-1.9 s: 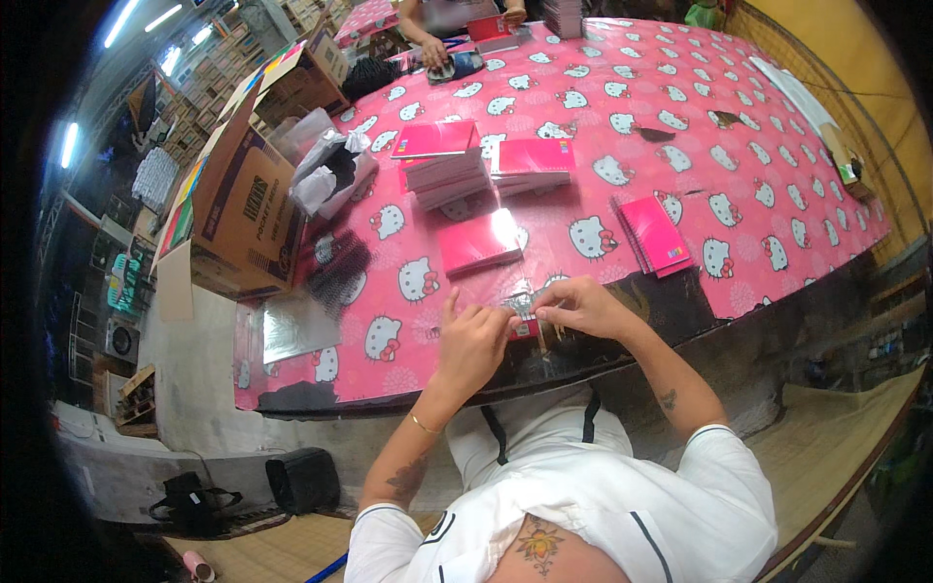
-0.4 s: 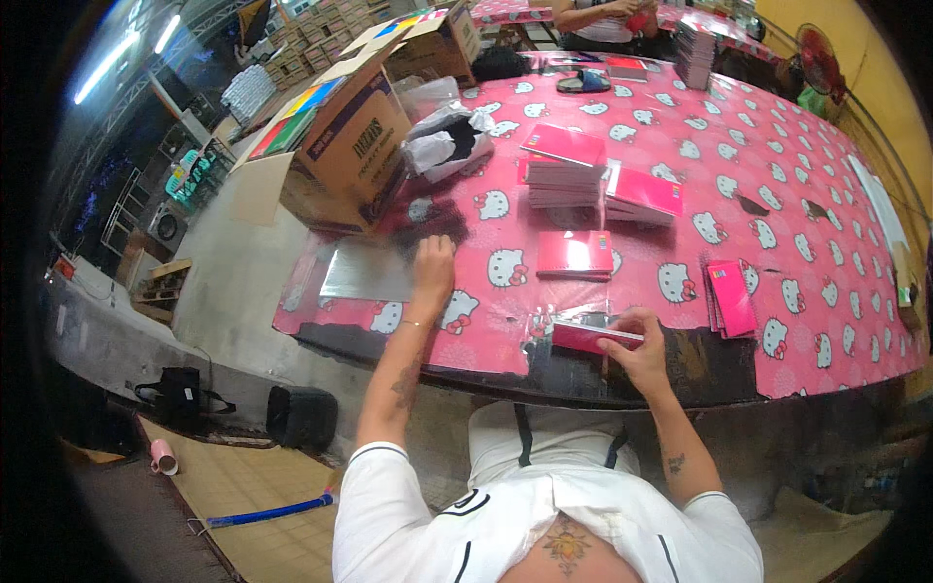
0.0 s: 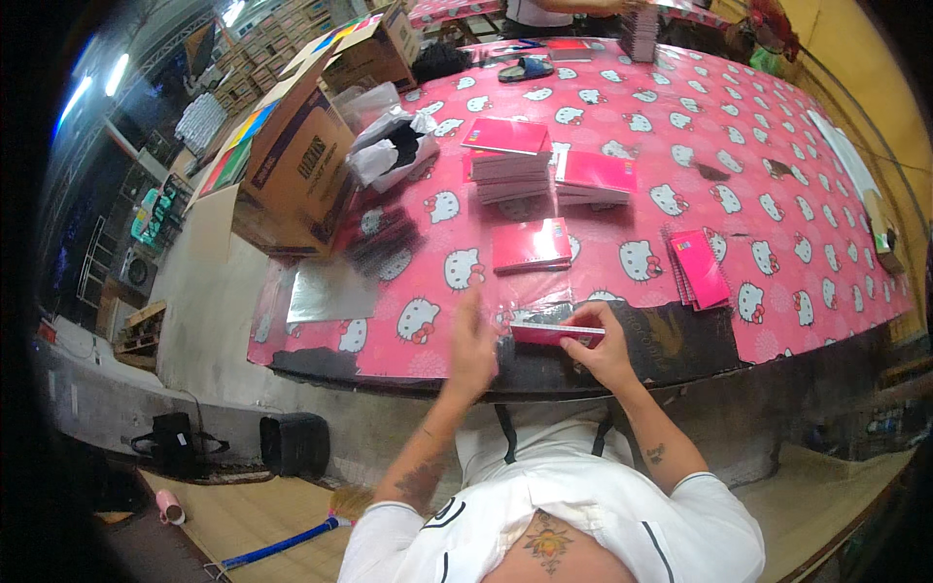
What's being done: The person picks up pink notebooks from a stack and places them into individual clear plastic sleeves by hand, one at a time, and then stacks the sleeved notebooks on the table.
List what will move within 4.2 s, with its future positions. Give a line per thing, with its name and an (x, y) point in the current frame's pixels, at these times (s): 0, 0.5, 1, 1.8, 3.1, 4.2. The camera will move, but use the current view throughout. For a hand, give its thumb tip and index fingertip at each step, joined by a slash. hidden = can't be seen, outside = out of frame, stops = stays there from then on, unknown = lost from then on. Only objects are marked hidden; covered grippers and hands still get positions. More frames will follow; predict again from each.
thin black spiral coil: hidden (488, 320) (495, 320) (517, 321) (541, 315) (537, 329)
left hand: (495, 324)/(485, 291) (483, 323)/(479, 312) (505, 332)/(505, 318) (518, 340)/(520, 316) (563, 376)/(541, 327) (584, 372)/(563, 314)
right hand: (563, 341)/(576, 320) (565, 340)/(559, 324) (566, 341)/(559, 326) (563, 345)/(557, 330) (557, 340)/(553, 321) (558, 350)/(552, 331)

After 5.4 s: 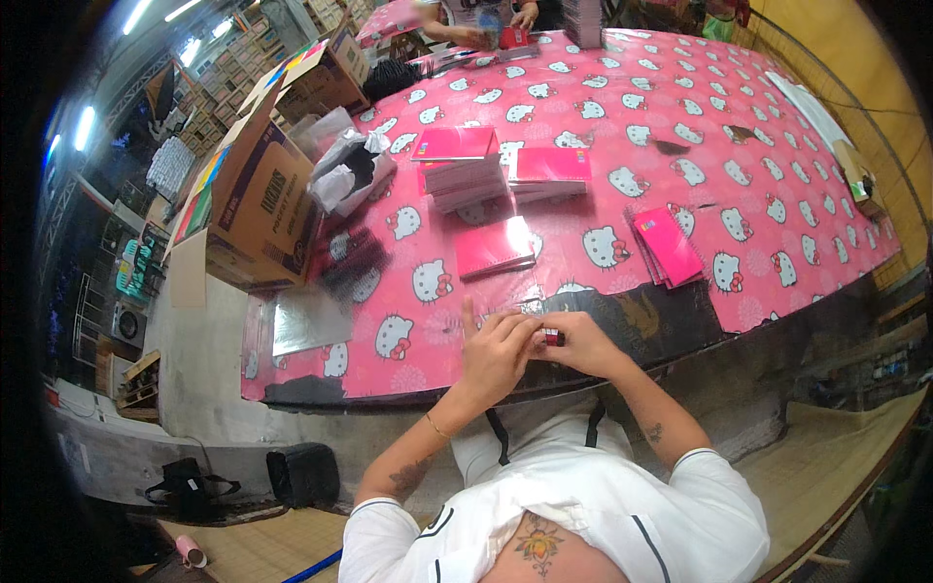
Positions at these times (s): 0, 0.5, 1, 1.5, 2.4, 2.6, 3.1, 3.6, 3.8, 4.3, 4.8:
pink notebook: (542, 337) (541, 340) (670, 233) stops
pink notebook: (494, 246) (494, 246) (494, 246) (512, 276) (544, 330) (540, 330) (538, 326) (535, 324) (534, 324) (536, 329) (527, 332)
thin black spiral coil: (536, 331) (538, 326) (651, 238) stops
thin black spiral coil: hidden hidden hidden hidden hidden hidden (394, 261) (470, 327) (468, 325) (473, 324) (485, 328)
left hand: (539, 337)/(536, 318) (539, 343)/(538, 328) (525, 287)/(521, 262) (503, 313)/(515, 298) (389, 263)/(382, 245) (400, 274)/(387, 259) (399, 273)/(394, 262) (469, 336)/(468, 327) (464, 334)/(463, 327) (476, 328)/(472, 313) (496, 338)/(492, 320)
right hand: (536, 347)/(532, 328) (553, 339)/(563, 328) (619, 302)/(605, 267) (599, 315)/(611, 258) (554, 338)/(545, 321) (553, 337)/(543, 322) (550, 334)/(540, 317) (547, 333)/(536, 316) (547, 331)/(536, 314) (548, 334)/(537, 320) (546, 338)/(533, 322)

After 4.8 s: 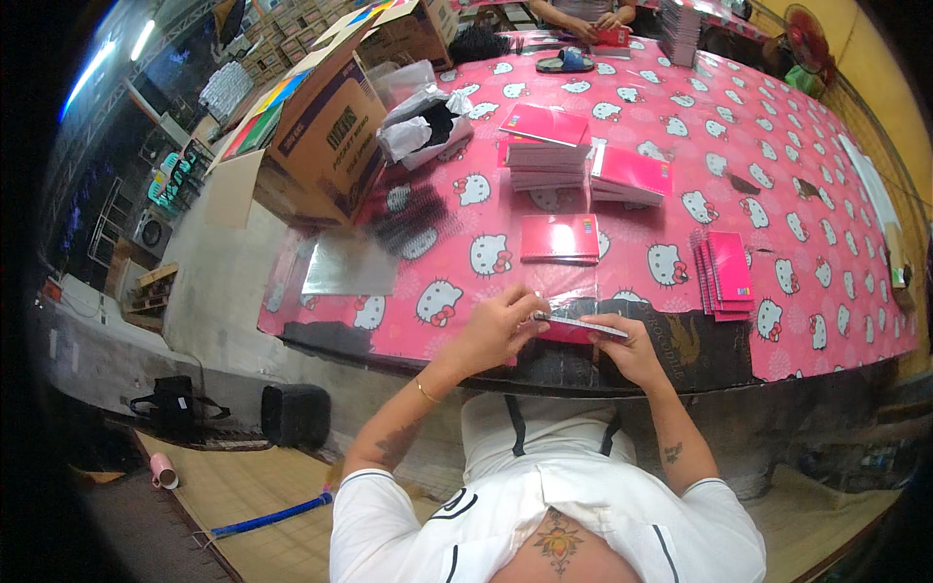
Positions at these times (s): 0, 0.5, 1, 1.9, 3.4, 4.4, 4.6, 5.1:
pink notebook: (574, 329) (575, 333) (587, 338) (567, 329) (599, 328) (728, 266) stops
pink notebook: (560, 236) (560, 236) (560, 236) (560, 236) (560, 236) (592, 319) (588, 322) (577, 325)
thin black spiral coil: (538, 316) (541, 311) (550, 317) (554, 319) (591, 308) (710, 265) stops
left hand: (547, 328)/(546, 310) (563, 344)/(533, 291) (580, 357)/(552, 298) (590, 391)/(576, 329) (590, 334)/(590, 314) (573, 322)/(582, 302) (524, 279)/(523, 254) (448, 244)/(443, 236)
right hand: (592, 339)/(583, 321) (578, 338)/(573, 316) (583, 342)/(577, 318) (579, 342)/(572, 319) (613, 322)/(620, 303) (596, 335)/(599, 318) (599, 331)/(602, 319) (592, 335)/(588, 316)

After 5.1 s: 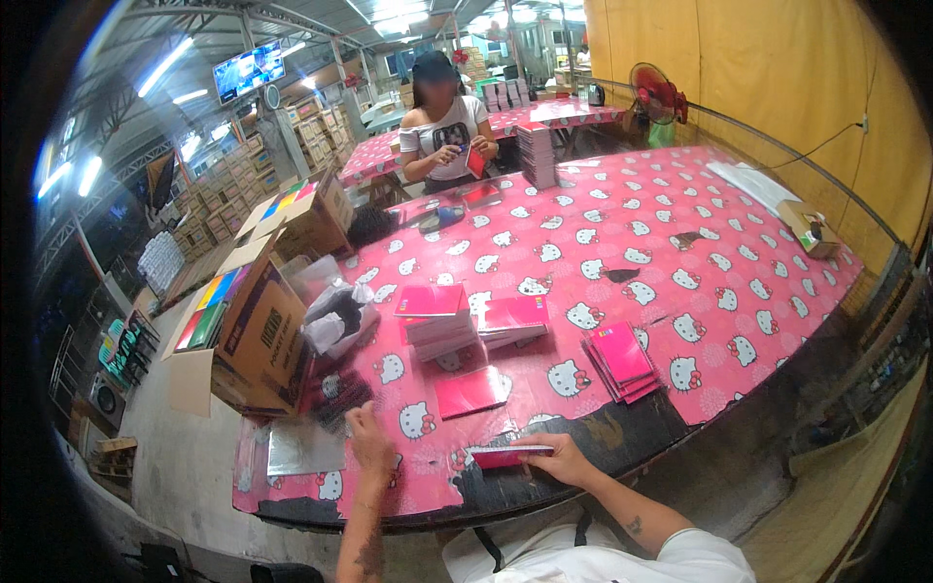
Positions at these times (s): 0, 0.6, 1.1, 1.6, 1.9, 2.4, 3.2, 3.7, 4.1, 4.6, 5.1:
thin black spiral coil: (354, 412) (428, 449) (454, 457) (450, 454) (449, 458) (455, 456) (465, 445) (460, 447) (462, 456) stops
left hand: (381, 419)/(375, 413) (442, 451)/(434, 439) (468, 469)/(464, 458) (465, 466)/(463, 457) (459, 469)/(459, 462) (461, 461)/(460, 458) (503, 477)/(470, 442) (520, 480)/(481, 439) (519, 481)/(484, 444) (526, 486)/(489, 448) (536, 492)/(504, 447)
right hand: (522, 459)/(513, 445) (522, 460)/(513, 446) (522, 461)/(514, 450) (521, 459)/(514, 446) (523, 459)/(515, 448) (521, 458)/(513, 448) (520, 455)/(515, 441) (513, 460)/(506, 445) (516, 464)/(509, 450) (513, 472)/(500, 455) (514, 476)/(500, 458)

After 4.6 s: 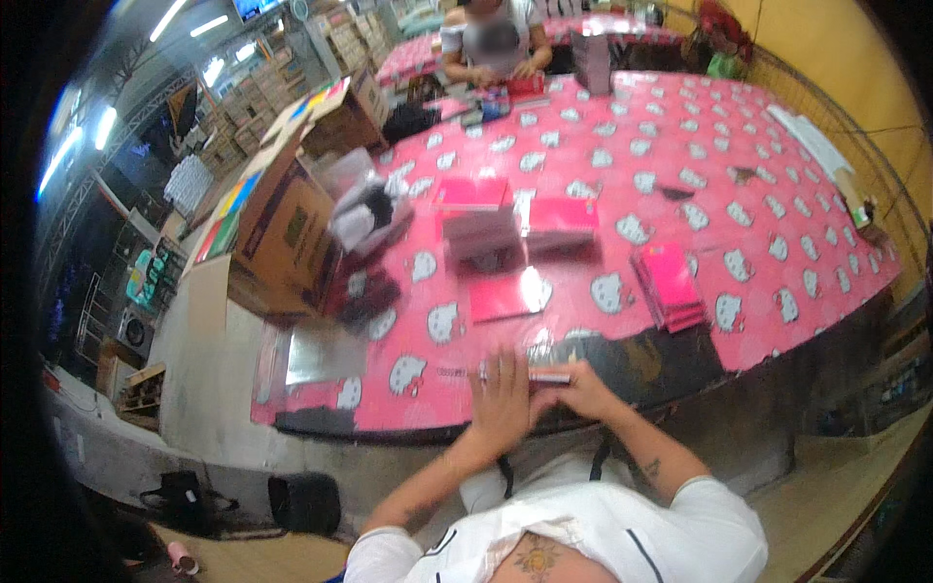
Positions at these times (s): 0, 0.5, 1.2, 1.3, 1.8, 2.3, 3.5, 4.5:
pink notebook: (539, 379) (535, 383) (550, 383) (552, 384) (555, 393) (663, 276) stops
pink notebook: (506, 294) (506, 294) (506, 294) (506, 294) (506, 294) (504, 293) (544, 364) (540, 377)
thin black spiral coil: (488, 373) (492, 374) (548, 376) (550, 377) (549, 376) (644, 283) stops
left hand: (551, 407)/(518, 361) (561, 415)/(534, 361) (546, 385)/(544, 373) (548, 386)/(546, 373) (546, 396)/(549, 381) (500, 324)/(506, 305) (409, 319)/(405, 317) (507, 378)/(503, 363)
right hand: (540, 391)/(528, 370) (540, 395)/(527, 373) (568, 387)/(560, 370) (573, 381)/(566, 371) (567, 382)/(562, 367) (646, 319)/(657, 269) (557, 372)/(548, 357) (559, 380)/(546, 365)

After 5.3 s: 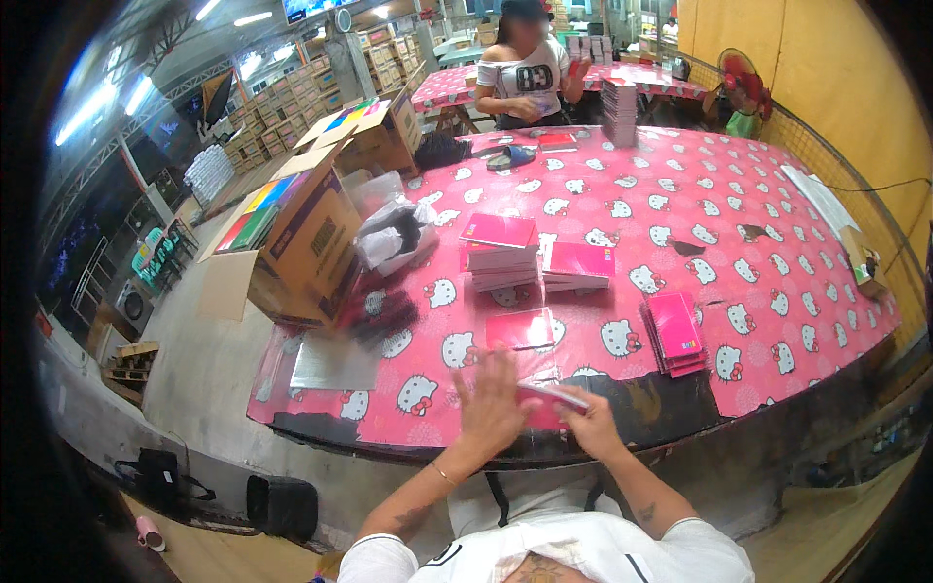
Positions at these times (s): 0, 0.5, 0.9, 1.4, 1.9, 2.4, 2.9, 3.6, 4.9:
pink notebook: (550, 402) (547, 415) (548, 400) (544, 411) (532, 408) (558, 409) (562, 413) (600, 374) (676, 331)
pink notebook: (519, 329) (519, 329) (519, 329) (519, 329) (519, 329) (519, 329) (519, 329) (519, 329) (560, 407)
thin black spiral coil: (513, 383) (525, 400) (526, 385) (522, 399) (528, 397) (560, 404) (565, 406) (577, 376) (658, 335)
left hand: (538, 410)/(506, 364) (555, 428)/(525, 377) (559, 449)/(542, 405) (557, 449)/(535, 403) (566, 454)/(549, 405) (553, 413)/(555, 396) (559, 414)/(559, 401) (569, 364)/(567, 346) (495, 377)/(484, 359)
right hand: (557, 410)/(552, 390) (547, 420)/(540, 401) (557, 408)/(551, 386) (549, 417)/(540, 399) (548, 422)/(538, 399) (549, 421)/(546, 401) (578, 416)/(573, 406) (602, 386)/(617, 348) (567, 411)/(572, 401)

